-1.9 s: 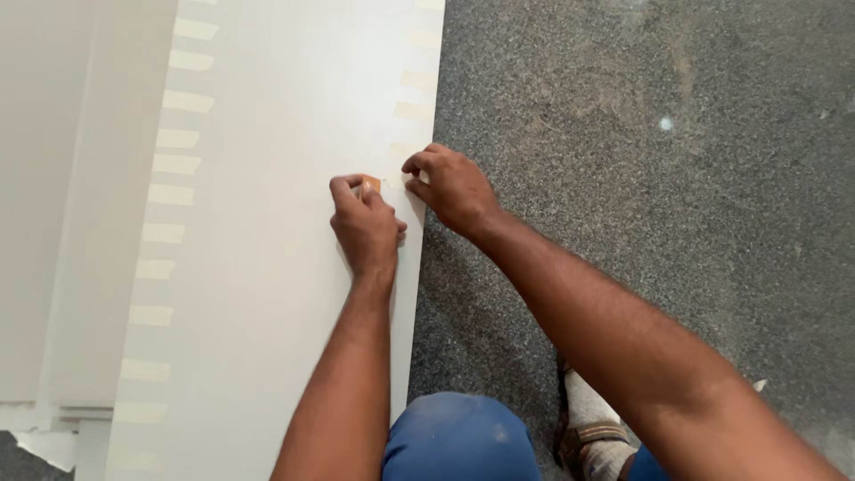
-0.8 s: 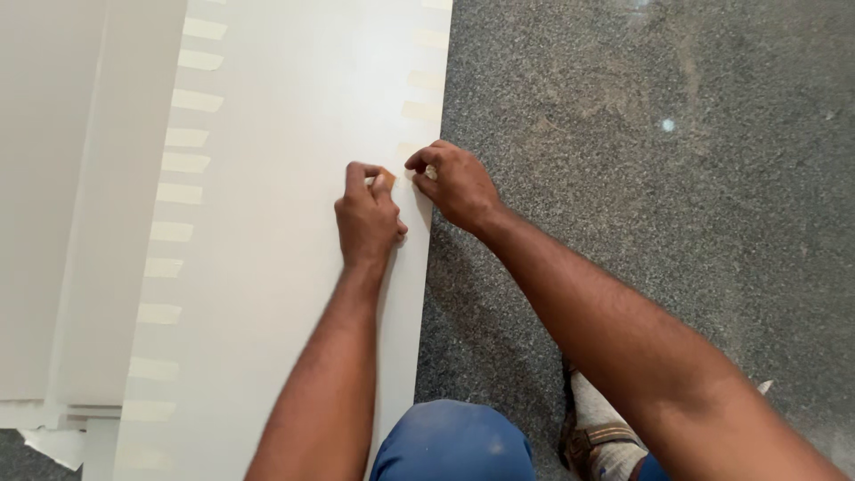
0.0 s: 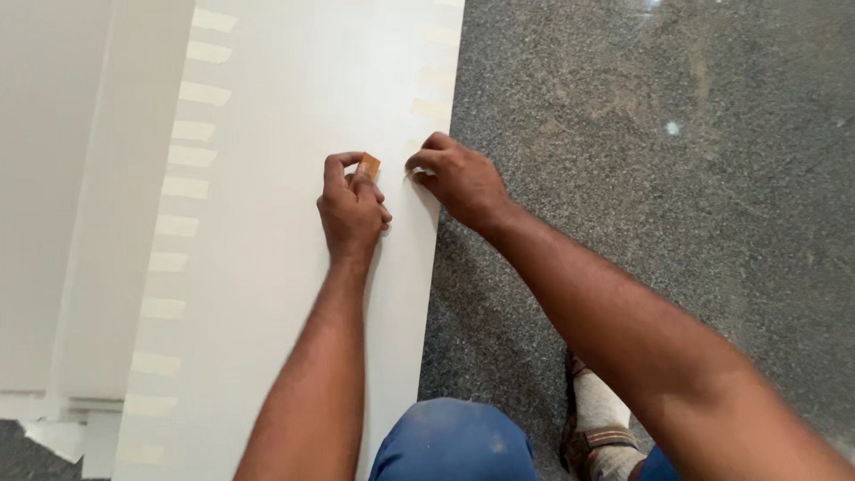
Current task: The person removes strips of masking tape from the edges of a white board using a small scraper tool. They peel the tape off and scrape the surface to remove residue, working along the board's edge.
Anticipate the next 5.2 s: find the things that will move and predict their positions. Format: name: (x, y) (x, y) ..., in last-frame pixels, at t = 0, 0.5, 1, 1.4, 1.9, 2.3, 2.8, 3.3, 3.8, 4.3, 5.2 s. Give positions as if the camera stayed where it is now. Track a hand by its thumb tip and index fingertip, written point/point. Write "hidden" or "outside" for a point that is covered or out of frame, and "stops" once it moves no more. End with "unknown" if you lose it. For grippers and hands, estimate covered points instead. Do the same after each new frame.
small orange-brown scraper strip: (367, 166) (359, 158) (365, 161) (382, 160) (377, 140) (382, 142) (365, 157) (368, 178) (379, 173) (372, 173) (368, 185)
crumpled wad of masking tape: (432, 173) (432, 176) (455, 178) (454, 208) hidden hidden hidden (398, 148) (404, 148) (432, 167) (479, 200)
masking tape strip: (415, 147) (415, 147) (415, 147) (415, 147) (415, 147) hidden hidden hidden hidden (412, 170) (449, 187)
left hand: (361, 165)/(363, 157) (356, 158)/(356, 154) (368, 157)/(357, 147) (389, 161)/(376, 149) (385, 142)/(371, 140) (389, 137)/(378, 139) (371, 152)/(366, 153) (374, 169)/(367, 168) (385, 166)/(375, 164) (374, 173)/(369, 167) (366, 182)/(372, 186)
right hand: (414, 174)/(413, 168) (425, 174)/(429, 173) (439, 180)/(445, 176) (434, 176)/(438, 163) (440, 95)/(455, 89) (407, 127)/(397, 117) (401, 133)/(382, 120) (393, 166)/(386, 149) (399, 162)/(392, 150) (400, 166)/(392, 159) (472, 213)/(481, 199)

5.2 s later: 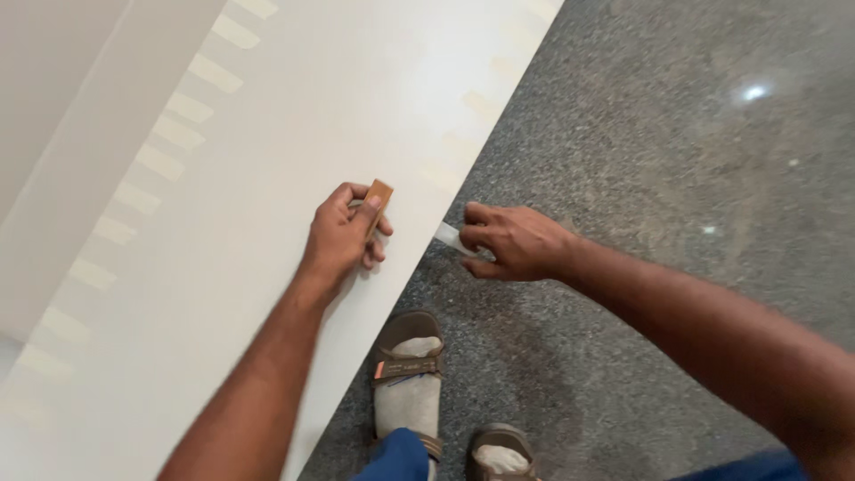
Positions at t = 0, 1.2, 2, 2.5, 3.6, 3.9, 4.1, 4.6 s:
small orange-brown scraper strip: (375, 204) (387, 200) (381, 193) (375, 196) (393, 185) (394, 197) (394, 195) (366, 163)
crumpled wad of masking tape: (478, 251) (500, 193) (469, 215) (473, 219) (445, 183) (446, 187) (444, 186) (464, 216)
left hand: (374, 202)/(379, 206) (391, 205)/(380, 214) (382, 190)/(383, 200) (380, 195)/(367, 202) (399, 187)/(385, 195) (397, 197)/(386, 200) (401, 205)/(390, 209) (374, 161)/(374, 180)
right hand: (468, 263)/(480, 250) (513, 176)/(498, 177) (451, 167)/(449, 191) (465, 179)/(454, 188) (431, 188)/(425, 183) (428, 194)/(425, 189) (430, 194)/(425, 189) (420, 201)/(421, 191)

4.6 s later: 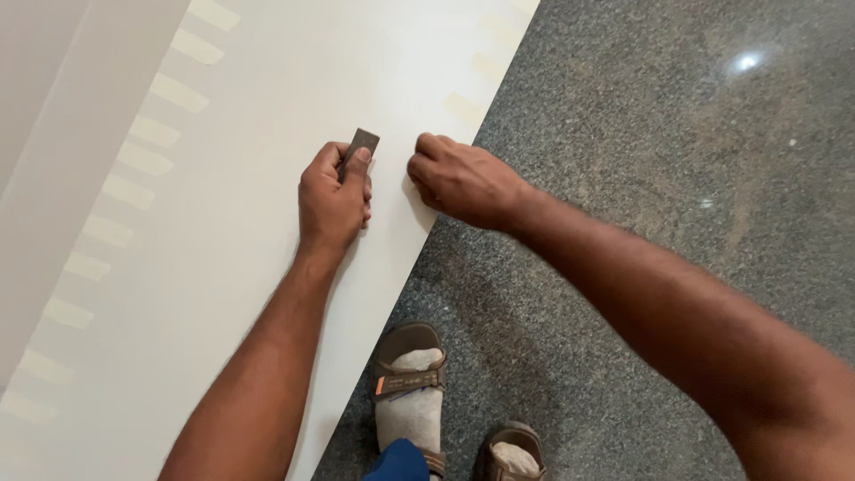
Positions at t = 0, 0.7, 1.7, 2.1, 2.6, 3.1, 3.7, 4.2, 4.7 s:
small orange-brown scraper strip: (359, 150) (380, 166) (372, 163) (389, 164) (396, 175) (402, 189) (378, 187) (386, 194) (400, 195)
crumpled wad of masking tape: (470, 201) (499, 242) (509, 215) (470, 195) (462, 183) (467, 222) (541, 243) (494, 230) hidden
small orange-brown chip: hidden hidden hidden hidden hidden (430, 179) (518, 180) stops
masking tape strip: (434, 195) (450, 200) (493, 167) hidden hidden hidden hidden hidden hidden
left hand: (368, 148)/(370, 168) (380, 164)/(372, 160) (377, 163)/(361, 182) (382, 173)/(394, 187) (402, 185)/(404, 163) (414, 197)/(412, 178) (385, 186)/(377, 170) (383, 186)/(375, 189) (400, 180)/(395, 188)
right hand: (421, 186)/(423, 174) (456, 203)/(477, 217) (509, 182)/(492, 167) (460, 145)/(441, 167) (427, 183)/(428, 158) (434, 178)/(431, 189) (524, 194)/(538, 204) (455, 186)/(467, 199) (440, 175)/(436, 166)

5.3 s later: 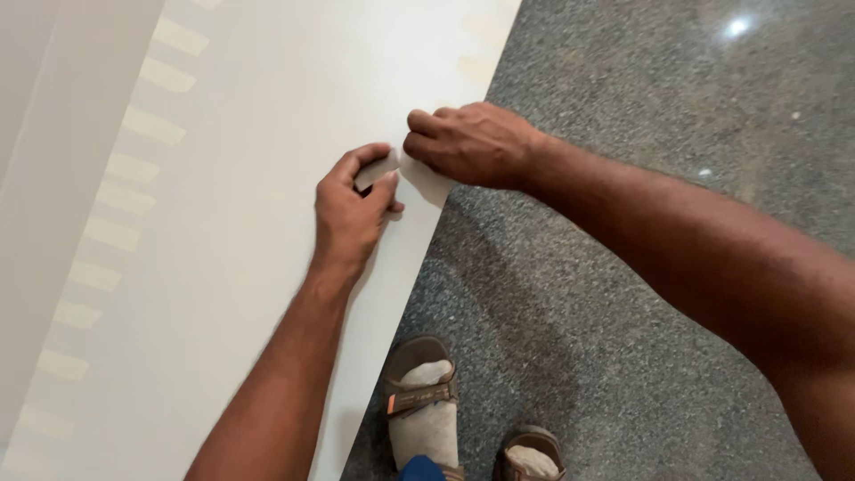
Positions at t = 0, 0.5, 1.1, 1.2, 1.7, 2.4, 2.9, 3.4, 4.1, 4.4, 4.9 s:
small orange-brown scraper strip: (377, 170) (361, 163) (366, 163) (378, 167) (389, 167) (389, 167) (395, 168) (391, 177) (370, 166) (369, 164) (370, 159)
crumpled wad of masking tape: hidden hidden (503, 197) (501, 200) (495, 213) (486, 175) (477, 168) (480, 192) (476, 172) (502, 178) (501, 181)
masking tape strip: hidden hidden (464, 187) (463, 184) (458, 170) (463, 161) (457, 160) (449, 185) (444, 179) (450, 180) (453, 175)
left hand: (394, 167)/(388, 146) (364, 161)/(363, 158) (366, 161)/(368, 163) (375, 166)/(375, 168) (389, 169)/(381, 174) (390, 165)/(386, 176) (395, 169)/(390, 177) (385, 173)/(385, 180) (372, 160)/(375, 174) (373, 159)/(375, 171) (377, 152)/(376, 165)
right hand: (424, 156)/(421, 143) (425, 158)/(421, 151) (484, 208)/(491, 193) (450, 206)/(463, 194) (485, 149)/(478, 166) (462, 158)/(469, 149) (451, 166)/(453, 156) (440, 186)/(450, 171) (456, 170)/(464, 170) (464, 178)/(472, 160) (446, 174)/(448, 158)

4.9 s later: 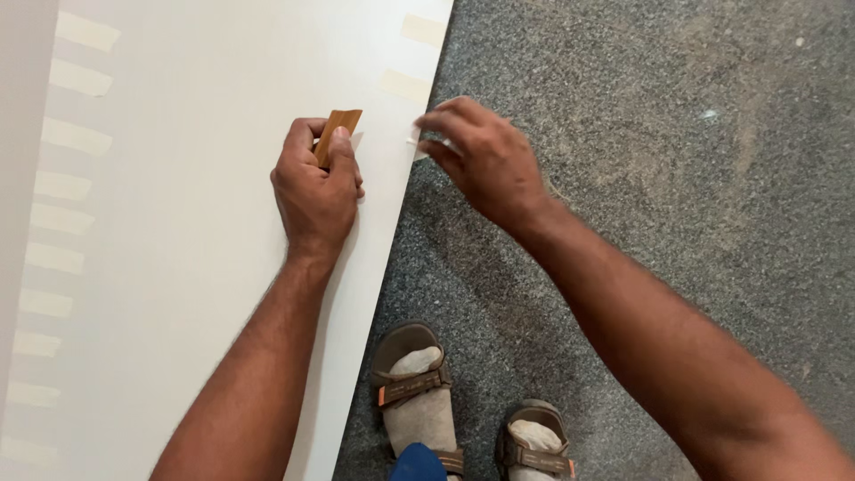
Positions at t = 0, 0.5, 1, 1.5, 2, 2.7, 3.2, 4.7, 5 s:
small orange-brown scraper strip: (337, 134) (340, 133) (341, 130) (357, 121) (355, 114) (343, 100) stops
crumpled wad of masking tape: (480, 153) (481, 157) (452, 189) (439, 175) (465, 125) hidden hidden hidden hidden
masking tape strip: (405, 86) (405, 86) (405, 86) (405, 86) (405, 86) (402, 93) (400, 98) hidden (414, 113)
left hand: (343, 127)/(345, 141) (343, 125)/(345, 139) (347, 123)/(350, 137) (357, 118)/(356, 144) (351, 110)/(363, 136) (340, 95)/(358, 119) (343, 91)/(359, 111) stops
right hand: (421, 147)/(423, 130) (452, 146)/(456, 150) (415, 146)/(415, 150) (434, 126)/(433, 125) (489, 75)/(467, 90) (400, 105)/(409, 97) (412, 101)/(410, 76) (401, 103)/(405, 95) (435, 108)/(443, 113)

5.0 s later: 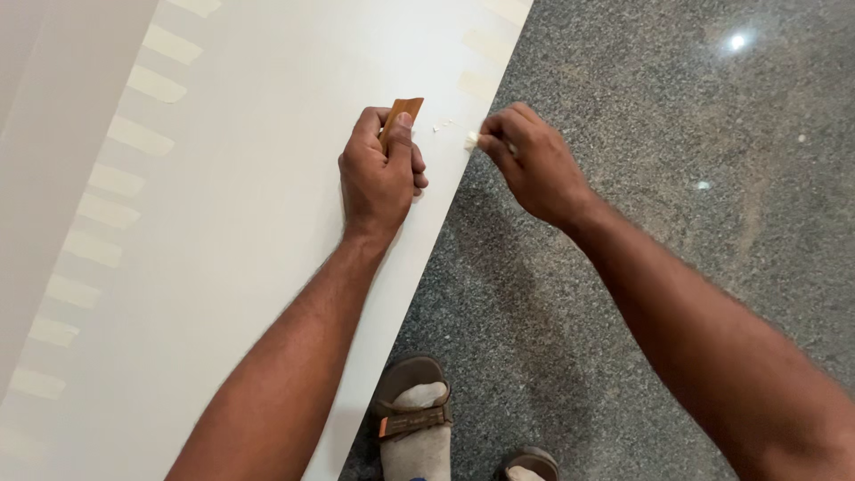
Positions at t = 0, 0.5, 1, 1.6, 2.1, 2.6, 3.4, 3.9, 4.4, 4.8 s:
small orange-brown scraper strip: (402, 118) (409, 132) (395, 124) (428, 108) (431, 78) (384, 66) (388, 68) (394, 65) (422, 121) (424, 107)
crumpled wad of masking tape: hidden (572, 199) (501, 175) (503, 160) (483, 139) (506, 195) (497, 195) (482, 200) (479, 189) (507, 170)
masking tape strip: (472, 140) (553, 174) hidden hidden hidden hidden hidden hidden hidden hidden
left hand: (404, 114)/(412, 133) (410, 129)/(405, 110) (403, 130)/(398, 95) (411, 128)/(418, 126) (447, 115)/(435, 111) (406, 98)/(410, 82) (407, 103)/(412, 84) (406, 101)/(415, 81) (422, 114)/(411, 126) (422, 103)/(424, 134)
right hand: (482, 140)/(487, 146) (579, 150)/(573, 158) (475, 157)/(503, 121) (483, 149)/(500, 106) (455, 126)/(460, 129) (495, 153)/(494, 131) (494, 140)/(477, 134) (464, 149)/(464, 161) (483, 153)/(476, 146) (510, 133)/(503, 125)

